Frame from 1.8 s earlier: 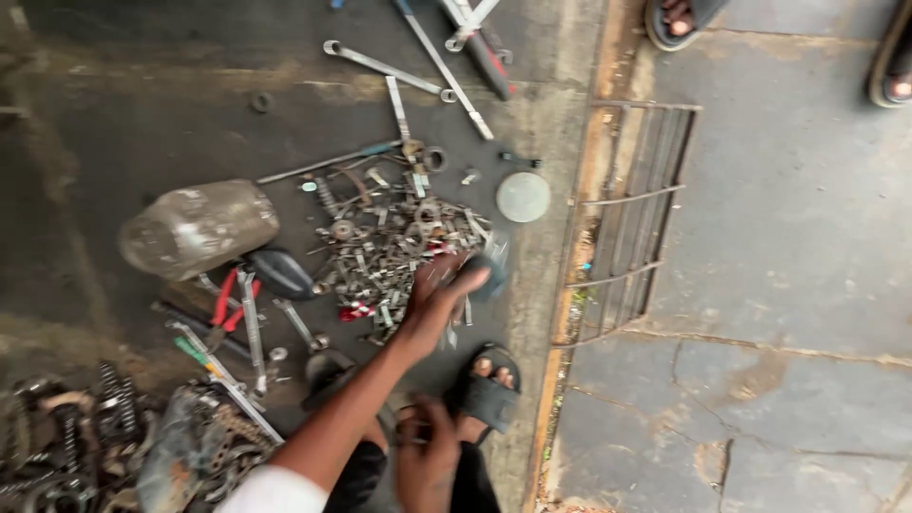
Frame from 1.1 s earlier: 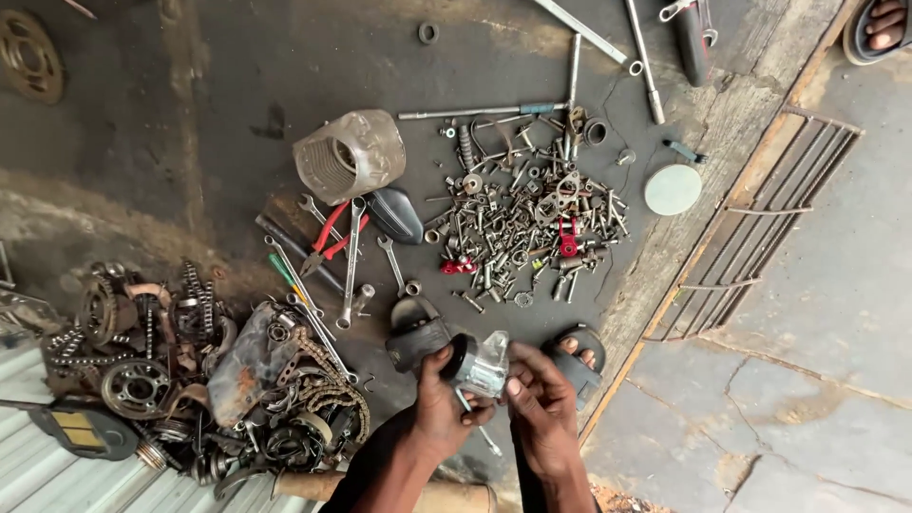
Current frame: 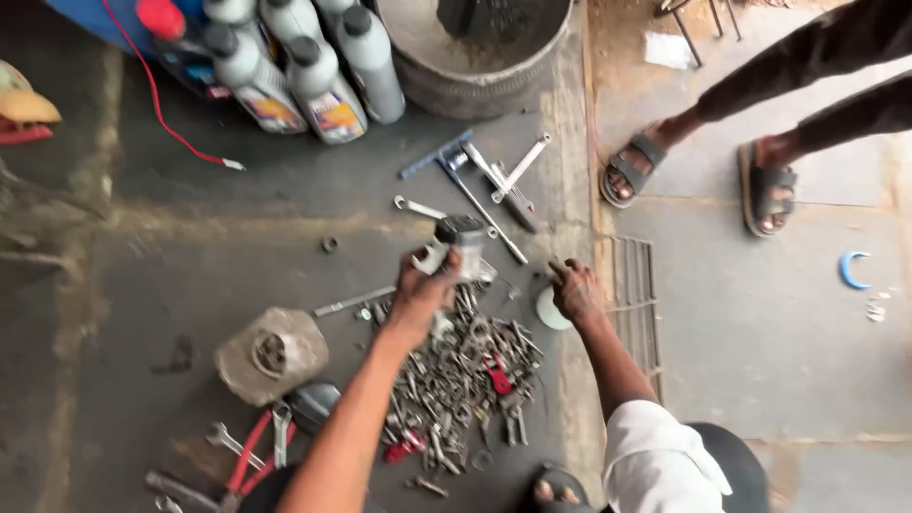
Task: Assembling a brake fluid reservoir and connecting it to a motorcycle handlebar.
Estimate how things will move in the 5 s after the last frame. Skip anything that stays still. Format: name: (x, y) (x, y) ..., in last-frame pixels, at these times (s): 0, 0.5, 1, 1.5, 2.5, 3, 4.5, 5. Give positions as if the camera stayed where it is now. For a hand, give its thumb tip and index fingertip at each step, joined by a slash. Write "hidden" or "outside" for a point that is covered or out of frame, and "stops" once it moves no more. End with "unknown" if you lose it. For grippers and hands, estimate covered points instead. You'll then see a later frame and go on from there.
brake fluid reservoir with black cap: (456, 248) (479, 246) (468, 234) (473, 240) (482, 256) (482, 247) (525, 291) (601, 424)
black metal mounting bracket: (551, 276) (567, 250) (539, 289) (533, 280) (520, 304) (514, 293) (539, 347) (617, 481)
left hand: (456, 256)/(458, 261) (485, 281)/(490, 252) (468, 247)/(479, 247) (482, 285)/(491, 234) (485, 313)/(496, 242) (475, 295)/(491, 241) (534, 319)/(523, 321) (596, 445)/(570, 415)
right hand: (553, 280)/(552, 264) (562, 257)/(562, 249) (555, 296)/(559, 273) (547, 285)/(551, 258) (503, 310)/(509, 288) (512, 308)/(510, 285) (604, 373)/(638, 339) (622, 461)/(620, 437)

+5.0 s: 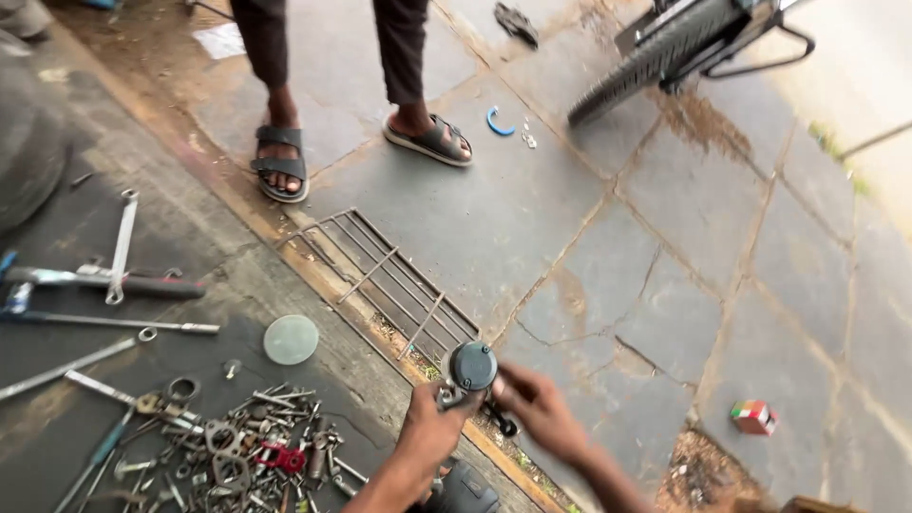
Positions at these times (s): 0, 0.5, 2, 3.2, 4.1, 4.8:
brake fluid reservoir with black cap: (469, 372) (495, 390) (492, 379) (468, 444) (463, 429) (569, 419)
black metal mounting bracket: (499, 418) (517, 422) (522, 398) (483, 397) (483, 376) (579, 380)
silver bolt: hidden hidden hidden hidden (514, 275) (655, 318)
left hand: (477, 394)/(450, 389) (489, 403)/(477, 389) (502, 409)/(500, 359) (452, 407)/(457, 410) (459, 393)/(459, 395) (557, 387)/(556, 382)
right hand: (500, 381)/(486, 365) (511, 402)/(498, 396) (515, 392)/(499, 386) (473, 408)/(465, 395) (517, 351)/(513, 342) (620, 389)/(614, 381)

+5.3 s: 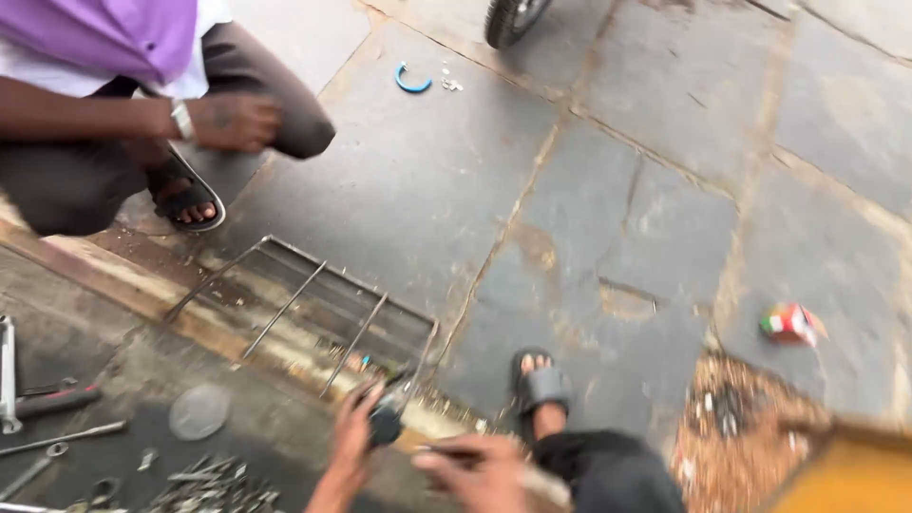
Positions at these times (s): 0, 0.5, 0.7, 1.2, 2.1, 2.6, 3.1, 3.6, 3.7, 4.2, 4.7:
brake fluid reservoir with black cap: (383, 422) (460, 248) (486, 146) (475, 133) (438, 162) (402, 137) (401, 148) (399, 163) (400, 166) (411, 170) (409, 171)
black metal mounting bracket: (398, 379) (470, 222) (496, 121) (479, 110) (436, 144) (399, 116) (402, 126) (399, 144) (401, 147) (411, 153) (417, 151)
silver bolt: (425, 449) (491, 77) outside outside (369, 70) (394, 73) (394, 73) (394, 73) (394, 73) (401, 79) (402, 72)
small silver washer: hidden hidden hidden hidden (369, 129) (369, 129) (386, 130) (392, 125) (397, 135) hidden hidden
left hand: (373, 390)/(377, 381) (440, 231)/(450, 227) (462, 125)/(475, 126) (451, 118)/(460, 119) (417, 158)/(424, 157) (385, 126)/(392, 126) (383, 135)/(391, 135) (385, 147)/(391, 152) (387, 147)/(392, 155) (402, 150)/(401, 159) (406, 145)/(406, 155)
right hand: (436, 467)/(443, 457) (485, 205)/(490, 199) (505, 121)/(504, 115) (488, 90)/(483, 93) (394, 130)/(396, 128) (387, 129)/(385, 125) (387, 119)/(381, 115) (388, 113)/(386, 108) (396, 124)/(394, 119) (409, 138)/(406, 138) (408, 136)/(407, 134)

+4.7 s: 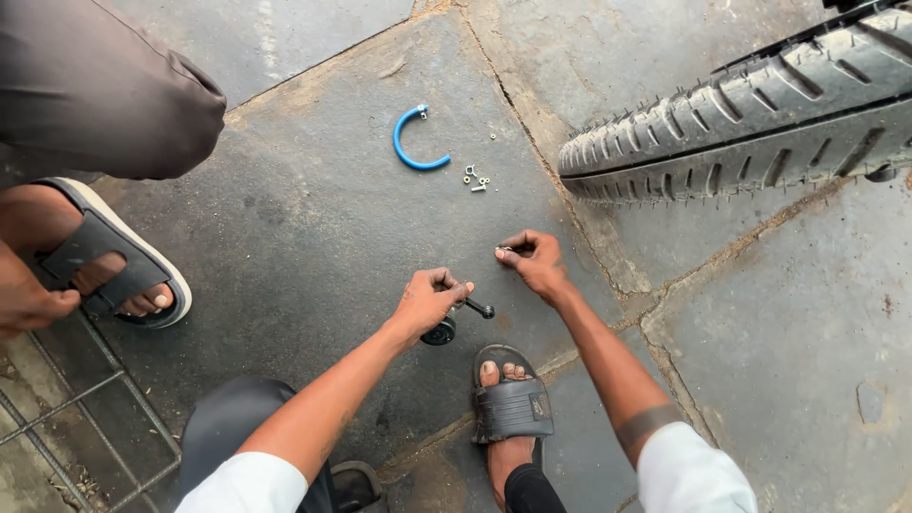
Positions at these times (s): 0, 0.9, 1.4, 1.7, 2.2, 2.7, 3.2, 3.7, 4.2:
brake fluid reservoir with black cap: (439, 329) (448, 310) (444, 317) (441, 318) (437, 319) (435, 318) (446, 312) (453, 309) (461, 311)
black metal mounting bracket: (479, 306) (489, 286) (489, 299) (486, 304) (484, 307) (483, 299) (488, 280) stops
silver bolt: (504, 249) (462, 271) (461, 277) (459, 281) (458, 282) (451, 280) (460, 241) (440, 274) (431, 283)
left hand: (470, 286)/(460, 297) (477, 273)/(471, 265) (479, 283)/(475, 274) (477, 286)/(473, 278) (477, 291)/(473, 284) (471, 282)/(467, 279) (468, 262)/(476, 279) (465, 251)/(476, 269) (470, 252)/(483, 275)
right hand: (499, 254)/(501, 248) (488, 254)/(483, 246) (484, 253)/(482, 249) (489, 269)/(483, 260) (488, 272)/(482, 263) (480, 288)/(471, 267) (492, 250)/(485, 239) (478, 289)/(475, 277) (474, 290)/(471, 281)

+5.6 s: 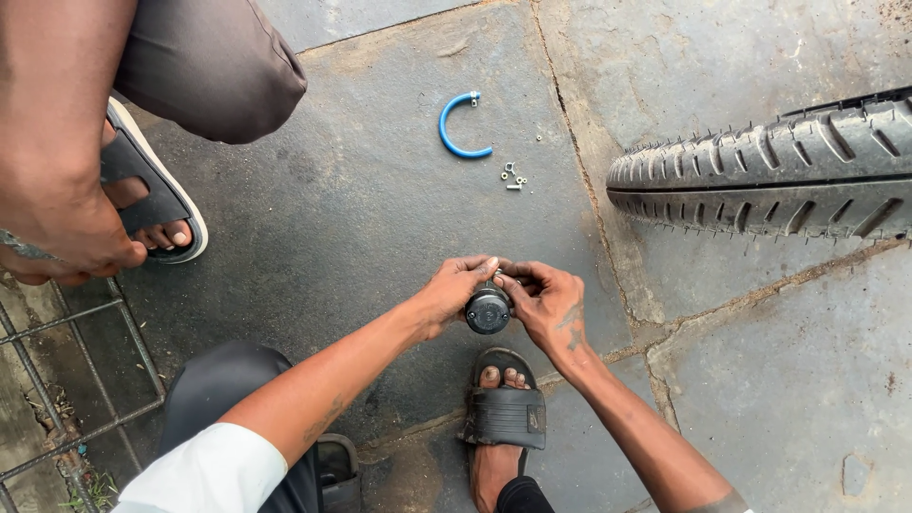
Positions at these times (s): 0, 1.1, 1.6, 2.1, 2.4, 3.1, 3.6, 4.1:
brake fluid reservoir with black cap: (487, 306) (489, 299) (489, 297) (494, 308) (489, 322) (521, 356) (522, 360) (503, 342)
black metal mounting bracket: (522, 284) (532, 302) (535, 299) (537, 308) (538, 321) (559, 358) (556, 360) (537, 340)
silver bolt: (497, 276) (512, 291) (516, 288) (519, 296) (516, 313) (548, 351) (545, 356) (526, 337)
left hand: (495, 258)/(510, 270) (499, 310)/(517, 271) (500, 309)/(509, 283) (501, 318)/(510, 290) (503, 334)/(509, 305) (525, 369)/(538, 345) (527, 379)/(540, 350) (513, 356)/(525, 327)
right hand: (500, 278)/(503, 268) (517, 310)/(526, 288) (520, 306)/(527, 284) (522, 315)/(526, 294) (567, 329)/(559, 311) (562, 357)/(554, 341) (559, 373)/(550, 351) (540, 353)/(531, 334)

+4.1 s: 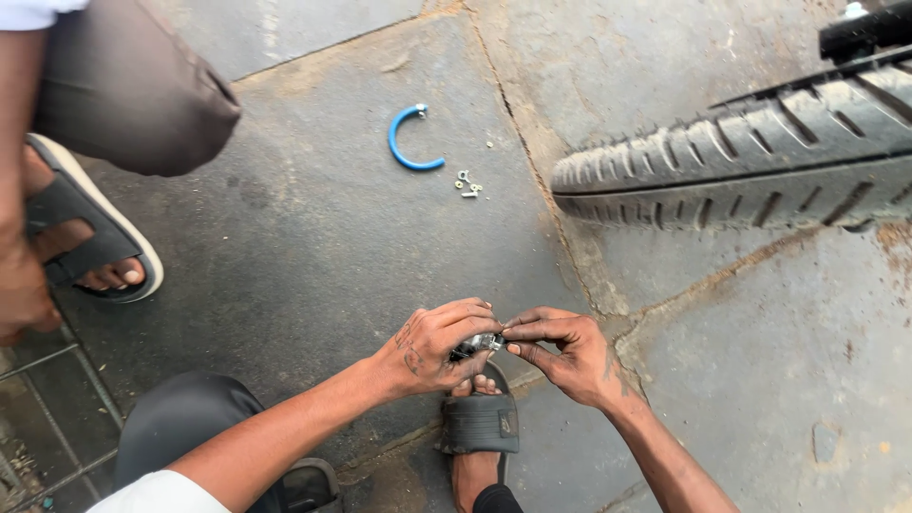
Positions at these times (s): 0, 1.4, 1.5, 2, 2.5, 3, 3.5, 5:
brake fluid reservoir with black cap: (475, 345) (435, 356) (434, 354) (420, 363) (415, 333) (445, 318) (483, 349) (497, 402)
black metal mounting bracket: (509, 339) (477, 325) (475, 322) (459, 335) (454, 324) (481, 320) (514, 345) (531, 403)
silver bolt: (497, 338) (452, 312) (449, 310) (432, 324) (429, 310) (461, 287) (495, 318) (515, 373)
small silver nut: (476, 187) (476, 187) (476, 187) (476, 187) (486, 184) (485, 160) (495, 278) hidden
left hand: (486, 358)/(494, 328) (443, 324)/(448, 307) (441, 323)/(446, 308) (428, 337)/(433, 322) (424, 332)/(430, 308) (445, 320)/(458, 297) (480, 334)/(490, 318) (504, 385)/(510, 367)
right hand: (513, 352)/(502, 335) (482, 306)/(468, 299) (482, 304)/(466, 300) (505, 212)/(502, 209) (506, 214)/(491, 203) (491, 201)/(485, 186) (507, 320)/(498, 309) (515, 348)/(518, 381)

